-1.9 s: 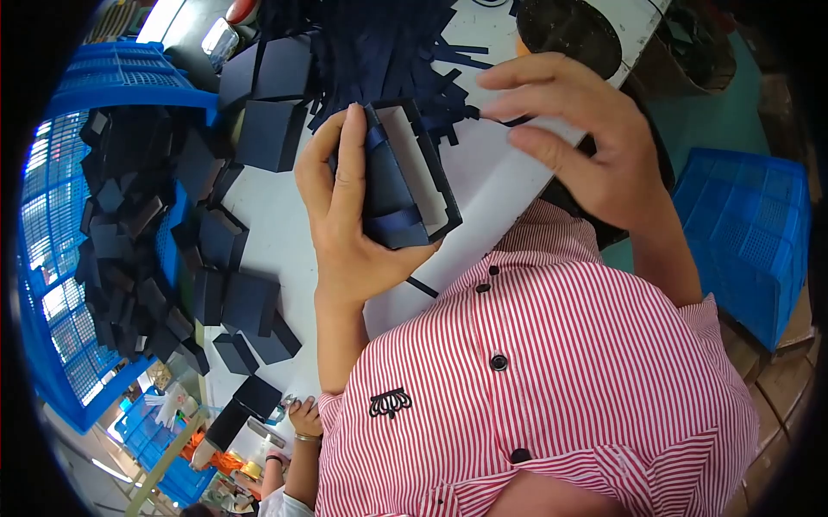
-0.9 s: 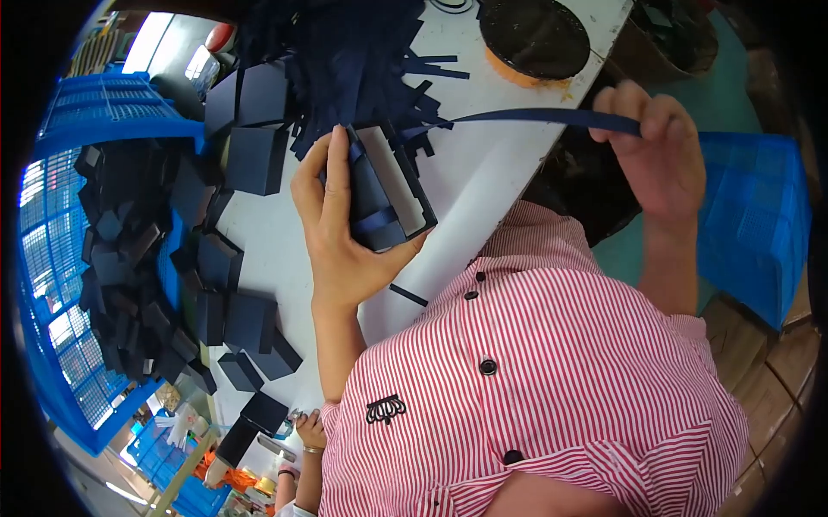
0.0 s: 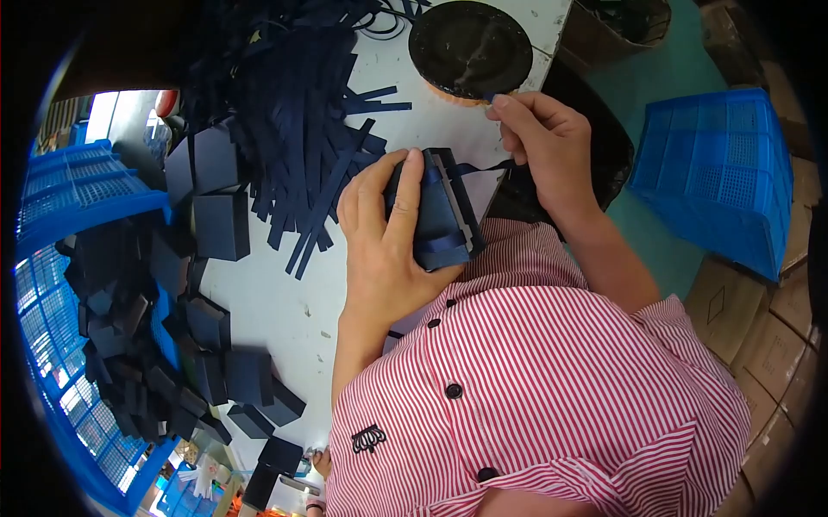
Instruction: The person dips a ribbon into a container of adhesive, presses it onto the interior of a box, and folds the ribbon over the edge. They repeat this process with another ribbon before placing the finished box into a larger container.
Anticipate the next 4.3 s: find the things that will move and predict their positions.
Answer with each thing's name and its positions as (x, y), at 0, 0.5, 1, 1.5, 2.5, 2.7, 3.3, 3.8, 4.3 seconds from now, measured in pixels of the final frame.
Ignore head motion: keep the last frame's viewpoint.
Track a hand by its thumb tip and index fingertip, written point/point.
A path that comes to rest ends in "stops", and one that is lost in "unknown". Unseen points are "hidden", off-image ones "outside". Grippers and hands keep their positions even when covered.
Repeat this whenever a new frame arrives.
dark navy cardboard box: (442, 209) (435, 206) (428, 204) (385, 204) (344, 274) (345, 275) (354, 261) (343, 262) (294, 343)
navy ribbon strip: (498, 165) (492, 163) (493, 157) (450, 155) (396, 195) (396, 193) (388, 191) (393, 190) (341, 286)
left hand: (450, 249)/(423, 153) (444, 248)/(411, 151) (440, 246)/(405, 149) (408, 233)/(338, 149) (391, 279)/(261, 243) (381, 278)/(263, 246) (379, 265)/(291, 223) (370, 267)/(280, 225) (344, 340)/(239, 332)
right hand: (498, 102)/(490, 116) (489, 100)/(481, 118) (494, 99)/(486, 117) (489, 171)/(483, 172) (411, 278)/(414, 271) (411, 271)/(418, 268) (400, 261)/(405, 251) (385, 265)/(393, 252) (377, 192)/(373, 189)

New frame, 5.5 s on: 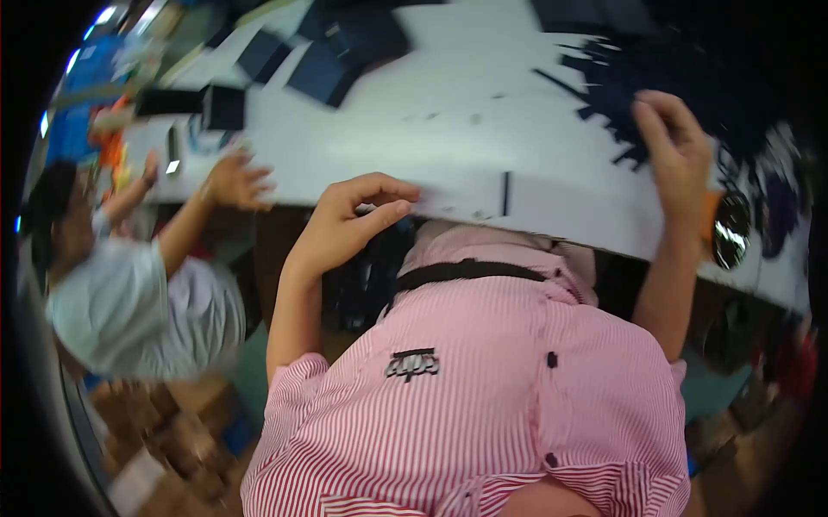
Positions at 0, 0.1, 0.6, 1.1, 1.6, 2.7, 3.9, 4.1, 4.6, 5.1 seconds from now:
dark navy cardboard box: (589, 13) (589, 13) (589, 13) (589, 13) (602, 0) (583, 183) (605, 199) (605, 200) (636, 203) (676, 217)
navy ribbon strip: hidden hidden (698, 128) (755, 164) (713, 239) (721, 274) (720, 261) (719, 262) (720, 263) (728, 275)
left hand: (403, 211)/(412, 194) (481, 159)/(497, 121) (631, 153)/(632, 153) (596, 51)/(613, 13) (601, 41)/outside (563, 226)/(618, 172) (590, 224)/(641, 171) (589, 224)/(641, 171) (614, 229)/(677, 173) (635, 249)/(723, 182)
right hand: (638, 106)/(638, 101) (647, 115)/(644, 105) (720, 138)/(707, 118) (747, 199)/(735, 177) (720, 234)/(714, 220) (718, 289)/(708, 285) (721, 268)/(713, 271) (720, 270)/(710, 272) (722, 269)/(714, 273) (728, 288)/(724, 279)

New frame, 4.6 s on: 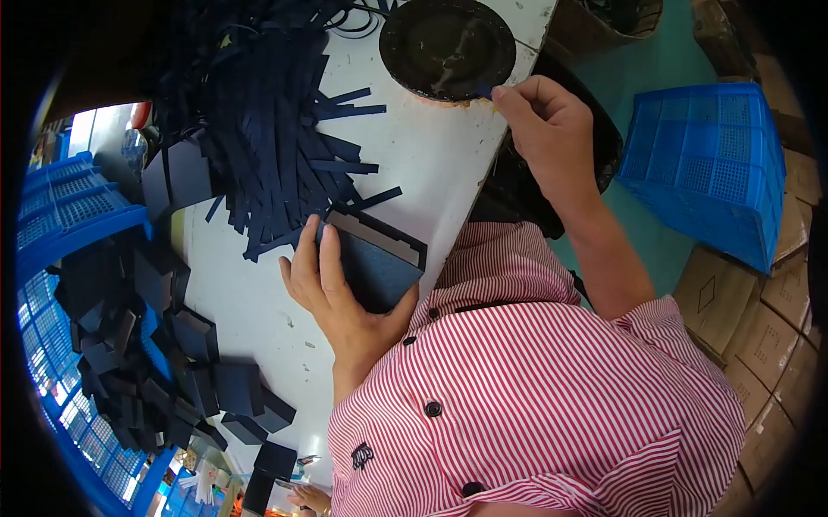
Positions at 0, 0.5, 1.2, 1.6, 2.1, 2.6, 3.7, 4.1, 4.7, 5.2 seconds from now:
dark navy cardboard box: (375, 261) (370, 266) (354, 298) (349, 300) (338, 300) (351, 293) (336, 299) (334, 301) (338, 281) (405, 247)
navy ribbon strip: (486, 93) (492, 124) (354, 241) (349, 244) (398, 202) (401, 192) (361, 221) (354, 230) (470, 180) (473, 180)
left hand: (410, 278)/(328, 226) (420, 298)/(293, 245) (427, 324)/(317, 300) (424, 323)/(326, 309) (414, 317)/(334, 323) (412, 301)/(324, 302) (398, 332)/(244, 277) (394, 332)/(242, 278) (383, 303)/(265, 245) (421, 278)/(350, 196)
right hand: (495, 91)/(501, 107) (513, 136)/(500, 131) (369, 236)/(376, 224) (367, 238)/(374, 224) (362, 229)/(370, 222) (355, 236)/(372, 220) (416, 233)/(380, 240) (415, 251)/(384, 247) (621, 212)/(573, 207) (497, 116)/(483, 130)

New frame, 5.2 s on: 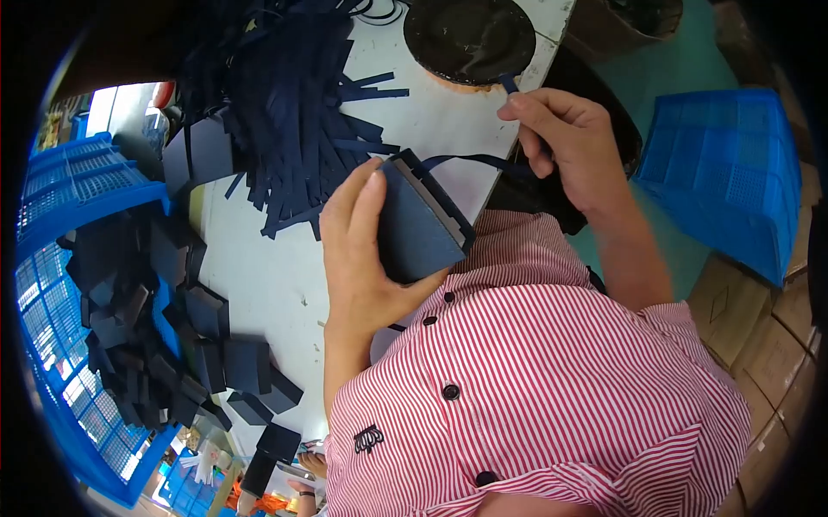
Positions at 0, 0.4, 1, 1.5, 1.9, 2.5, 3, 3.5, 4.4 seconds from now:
dark navy cardboard box: (423, 220) (435, 208) (425, 203) (417, 199) (363, 217) (316, 281) (313, 279) (324, 270) (303, 273)
navy ribbon strip: (492, 160) (492, 142) (482, 140) (474, 141) (422, 147) (375, 187) (380, 187) (373, 171) hidden
left hand: (437, 257)/(372, 166) (451, 251)/(397, 156) unknown
right hand: (516, 99)/(503, 113) (501, 85)/(486, 108) (497, 88)/(483, 115) (498, 93)/(491, 121) (464, 178)/(449, 168) (397, 265)/(400, 255) (401, 257)/(405, 250) (387, 261)/(393, 243) (336, 297)/(335, 258)

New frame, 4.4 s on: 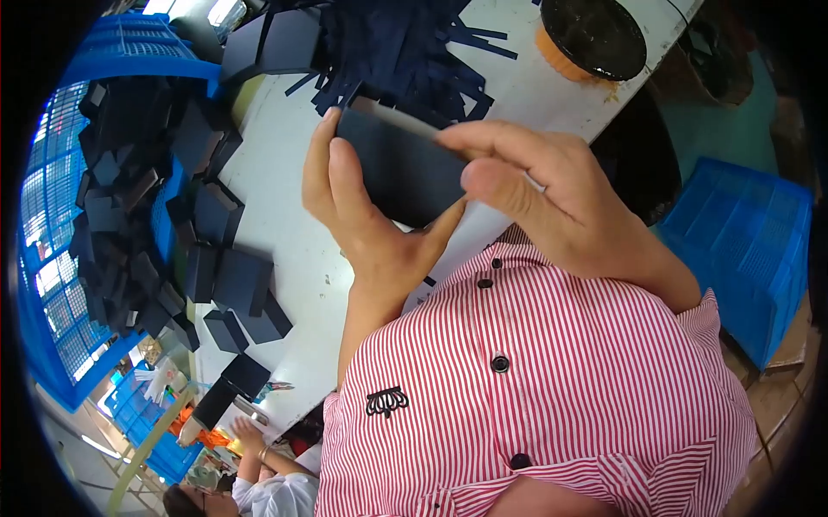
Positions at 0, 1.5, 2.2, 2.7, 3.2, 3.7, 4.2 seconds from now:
dark navy cardboard box: (404, 163) (470, 195) (473, 212) (482, 199) (475, 189) (473, 181) (443, 151)
navy ribbon strip: hidden (460, 216) (447, 248) (453, 232) (447, 222) (445, 216) (423, 198)
navy ribbon strip: hidden hidden (555, 65) (617, 83) (575, 128) (573, 134) (578, 150)
left hand: (469, 198)/(320, 134) (469, 252)/(476, 133) (479, 272)/(476, 129) (487, 264)/(482, 118) (483, 253)/(471, 109) (484, 248)/(468, 103) (474, 203)/(408, 70)
right hand: (463, 187)/(452, 158) (497, 132)/(502, 128) (545, 88)/(520, 83) (629, 94)/(619, 101) (615, 77)/(611, 91) (621, 80)/(615, 94) (612, 106)/(605, 108)

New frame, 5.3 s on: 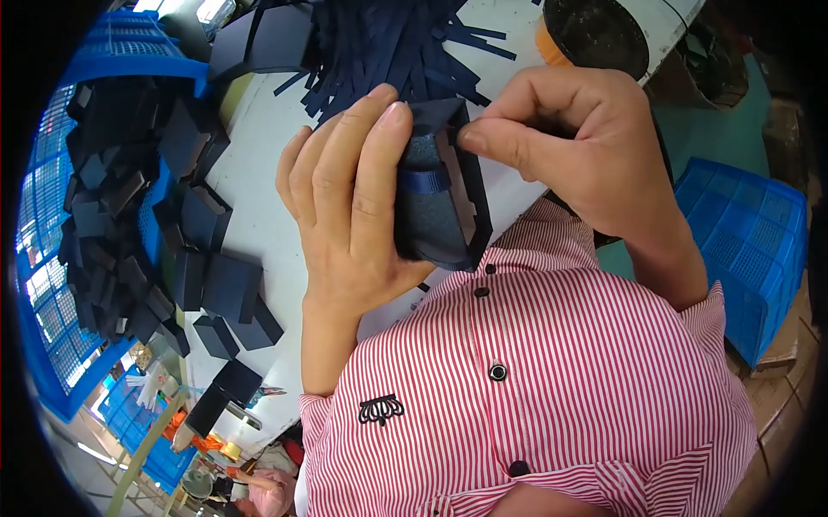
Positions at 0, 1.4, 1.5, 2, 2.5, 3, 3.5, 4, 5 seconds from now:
dark navy cardboard box: (440, 185) (416, 183) (422, 183) (404, 169) (441, 174) (533, 175) (532, 165) (527, 160) (469, 135)
navy ribbon strip: (422, 181) (404, 237) (410, 237) (390, 213) (423, 213) (518, 213) (518, 200) (513, 199) (457, 208)
navy ribbon strip: (550, 127) (485, 130) (490, 129) (561, 148) (595, 111) (593, 162) (592, 142) (593, 139) (551, 101)
left hand: (446, 207)/(396, 100) (438, 226)/(368, 97) (441, 227)/(376, 97) (428, 214)/(364, 98) (452, 217)/(418, 97) (523, 217)/(532, 104) (521, 209)/(527, 94) (515, 203)/(521, 90) (472, 172)/(426, 28)
right hand: (475, 140)/(489, 139) (543, 150)/(510, 119) (528, 165)/(501, 148) (692, 208)/(627, 197) (696, 142)/(663, 116) (635, 108)/(613, 114) (614, 84)/(598, 94) (622, 88)/(604, 98) (547, 180)/(543, 171)

